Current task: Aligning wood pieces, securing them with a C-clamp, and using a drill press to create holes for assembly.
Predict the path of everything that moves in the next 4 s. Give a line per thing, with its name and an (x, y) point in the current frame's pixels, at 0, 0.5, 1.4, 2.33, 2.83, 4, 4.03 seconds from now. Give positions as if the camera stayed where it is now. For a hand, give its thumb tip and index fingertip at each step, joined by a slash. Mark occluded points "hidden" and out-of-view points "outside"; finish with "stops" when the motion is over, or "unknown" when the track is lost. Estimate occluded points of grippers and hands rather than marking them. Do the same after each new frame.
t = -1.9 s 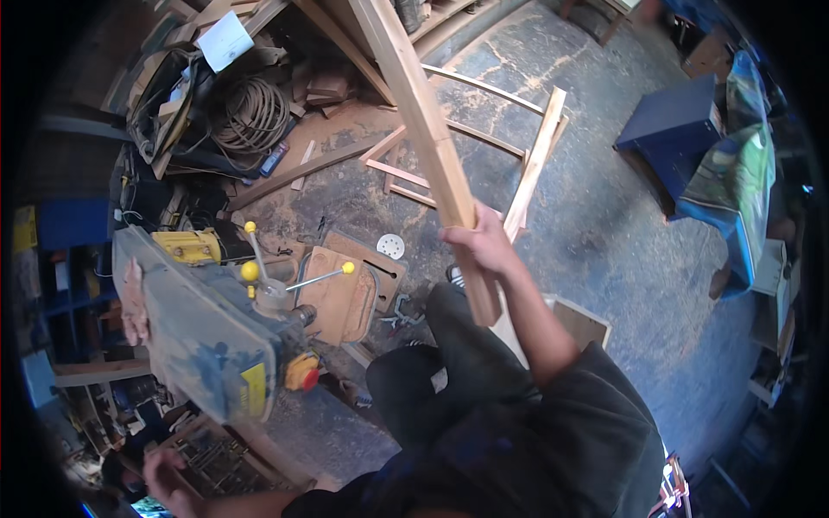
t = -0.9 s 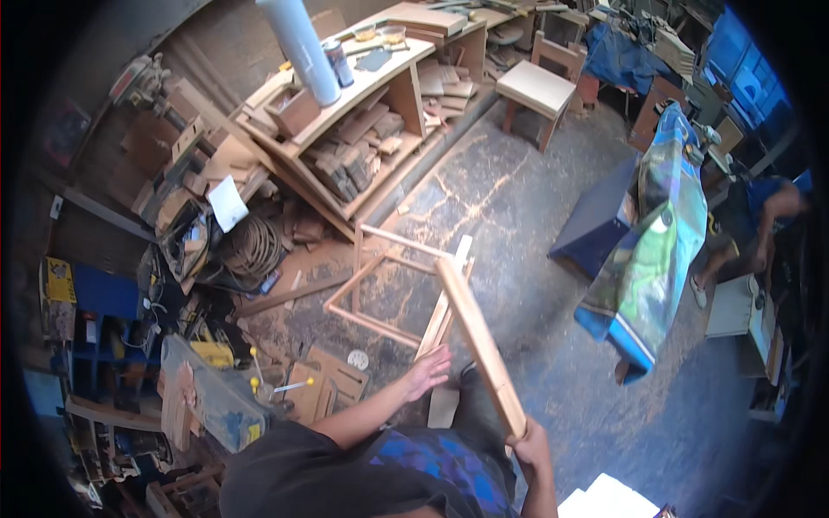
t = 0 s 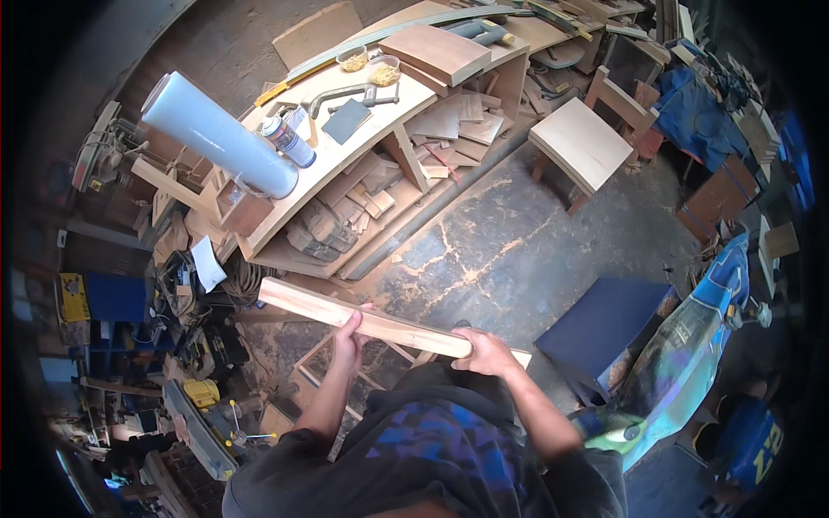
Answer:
curved wooden pieces held together: (392, 329) (335, 341) (349, 325) outside outside outside outside
white square board: (438, 119) (438, 119) (497, 114) (450, 235) (336, 408) (310, 460) (310, 462)
left hand: (355, 311)/(368, 307) (294, 366)/(304, 363) (306, 344)/(313, 353) outside outside outside outside
right hand: (459, 364)/(456, 331) (506, 186)/(502, 193) (499, 146)/(503, 152) (482, 188)/(482, 195) (347, 367)/(348, 366) (325, 452)/(331, 452) (324, 454)/(330, 453)

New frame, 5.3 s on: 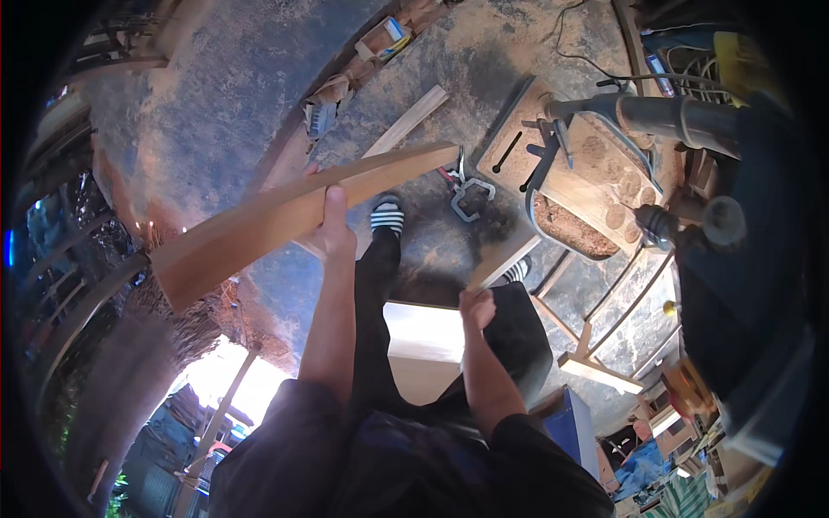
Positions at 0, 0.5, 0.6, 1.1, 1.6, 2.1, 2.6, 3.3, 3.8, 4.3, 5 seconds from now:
curved wooden pieces held together: (311, 201) (327, 193) (324, 201) (312, 253) (321, 251) (301, 261) (347, 256) (449, 225) (496, 209) (501, 211) (473, 213)
white square board: (505, 259) (463, 228) (462, 226) (470, 224) stops
locking C-clamp pliers: (466, 190) (466, 190) (466, 190) (450, 176) (456, 175) (465, 225) (479, 344) (554, 363) (532, 374) (534, 378) (499, 251)
left hand: (332, 185)/(304, 168) (318, 194)/(289, 171) (308, 209)/(280, 183) (296, 273)/(266, 233) (310, 271)/(272, 225) (317, 267)/(295, 234) (375, 267)/(358, 235) (472, 242)/(463, 211) (494, 240)/(498, 207) (485, 240)/(490, 210) (466, 251)/(484, 229)
right hand: (467, 291)/(478, 294) (406, 251)/(416, 253) (404, 244)/(414, 246) (452, 172)/(457, 172) (438, 170)/(442, 165) (465, 180)/(480, 178) (517, 279)/(529, 270) (620, 311)/(612, 304) (599, 303)/(591, 297) (613, 346)/(614, 331) (535, 229)/(527, 231)

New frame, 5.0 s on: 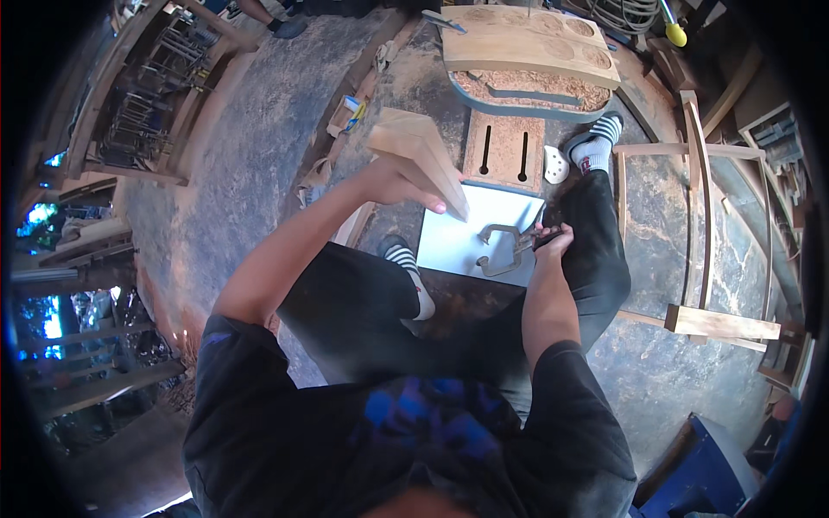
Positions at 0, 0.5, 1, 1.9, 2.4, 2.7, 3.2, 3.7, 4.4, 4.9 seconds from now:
curved wooden pieces held together: (425, 158) (433, 135) (419, 132) (416, 131) (418, 146) (418, 145) (426, 137) (399, 209) (387, 218) (398, 202)
left hand: (443, 210)/(456, 180) (451, 191)/(464, 162) (467, 176)/(442, 149) (459, 128)/(419, 108) (449, 136)/(414, 121) (448, 132)/(413, 118) (462, 145)/(426, 121) (456, 159)/(419, 133) (459, 155)/(414, 134) (461, 153)/(426, 137)
right hand: (563, 223)/(555, 229) (510, 201)/(520, 187) (449, 203)/(462, 188) (452, 208)/(462, 179) (522, 248)/(516, 229) (519, 244)/(515, 232) (513, 243)/(515, 226) (468, 223)/(456, 212) stops

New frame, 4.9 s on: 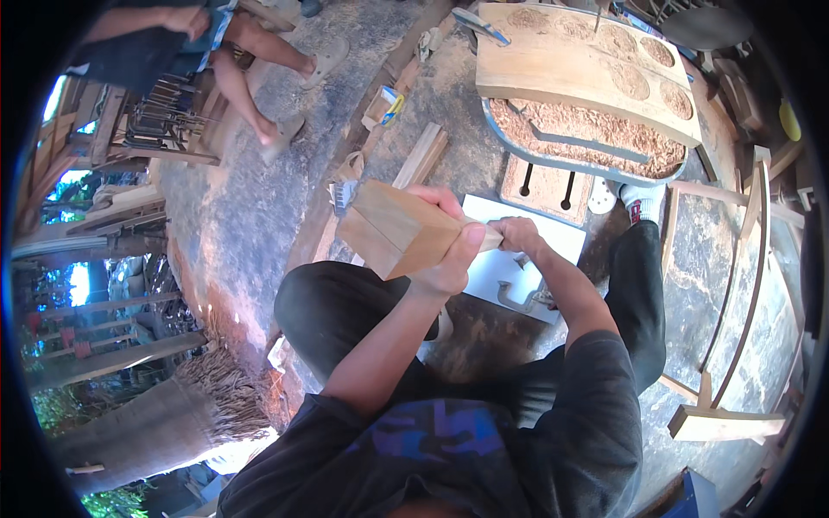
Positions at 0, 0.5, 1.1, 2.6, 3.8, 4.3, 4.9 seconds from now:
curved wooden pieces held together: (421, 231) (422, 208) (433, 191) (436, 192) (437, 186) (446, 180) (448, 182)
locking C-clamp pliers: (535, 293) (535, 293) (532, 296) (508, 304) stops
left hand: (482, 227)/(441, 195) (481, 215)/(439, 181) (487, 209)/(451, 186) (493, 213)/(449, 176) (492, 207)/(450, 172) stops
right hand: (498, 242)/(492, 235) (552, 266)/(550, 246) (554, 312)/(562, 280) (539, 300)/(548, 269) (543, 283)/(552, 269) (550, 286)/(552, 265) (547, 284)/(556, 272)

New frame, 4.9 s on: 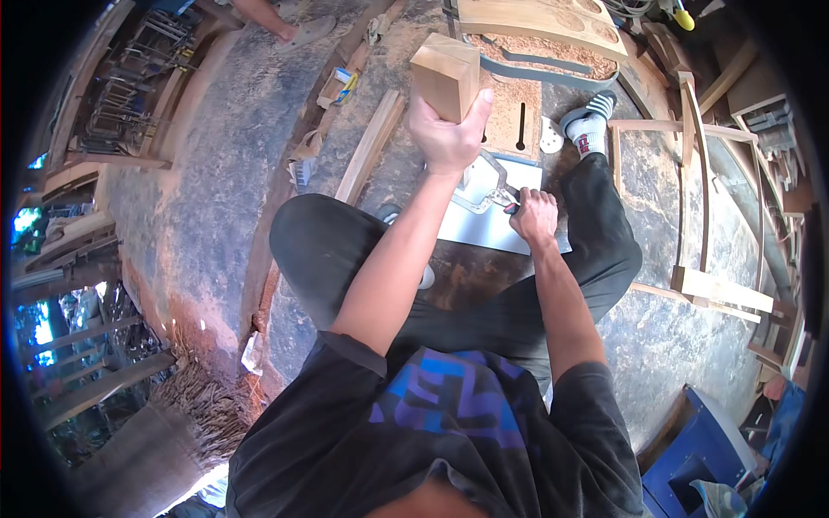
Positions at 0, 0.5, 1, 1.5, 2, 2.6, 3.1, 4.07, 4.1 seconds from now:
curved wooden pieces held together: (449, 80) (454, 77) (479, 73) (620, 137) (625, 156) (560, 132) (538, 127) (544, 94) (541, 90)
locking C-clamp pliers: (500, 196) (502, 196) (506, 192) (618, 210) (643, 235) (585, 250) (527, 255) (504, 241) (504, 241)
left hand: (489, 93)/(454, 73) (496, 90)/(458, 76) (530, 100)/(481, 50) (387, 106)/(404, 69) (512, 210)/(531, 124) (497, 155)/(512, 101) (560, 70)/(536, 24) (581, 119)/(572, 100) (582, 119)/(572, 91)
right hand: (518, 212)/(524, 200) (523, 210)/(525, 197) (521, 205)/(527, 200) (587, 260)/(591, 242) (608, 283)/(606, 255) (562, 301)/(555, 277) (527, 301)/(511, 282) (510, 344)/(490, 307) (533, 338)/(512, 303)

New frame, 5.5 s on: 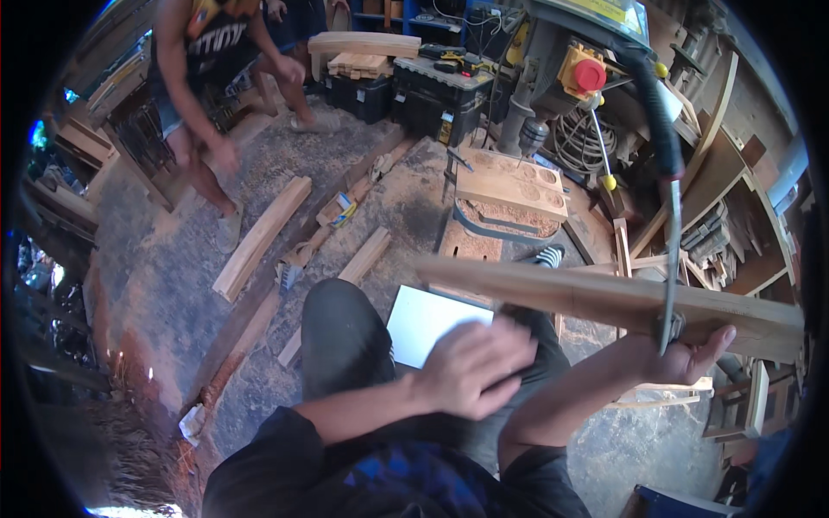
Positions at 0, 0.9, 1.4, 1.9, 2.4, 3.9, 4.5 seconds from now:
curved wooden pieces held together: (622, 300) (418, 220) (407, 224) (411, 220) (412, 228) (438, 218) (440, 219)
locking C-clamp pliers: (671, 194) (460, 162) (436, 165) (434, 167) (430, 170) stops
left hand: (518, 376)/(527, 345) (413, 241)/(400, 217) (413, 242)/(394, 215) (409, 242)/(394, 219) (412, 251)/(393, 224) (451, 225)/(442, 200) (449, 226)/(442, 195)
right hand: (724, 329)/(720, 297) (508, 208)/(514, 208) (488, 197)/(517, 201) (521, 184)/(548, 176) (529, 177)/(532, 173) (665, 78)/(683, 76) (652, 57)/(657, 60)

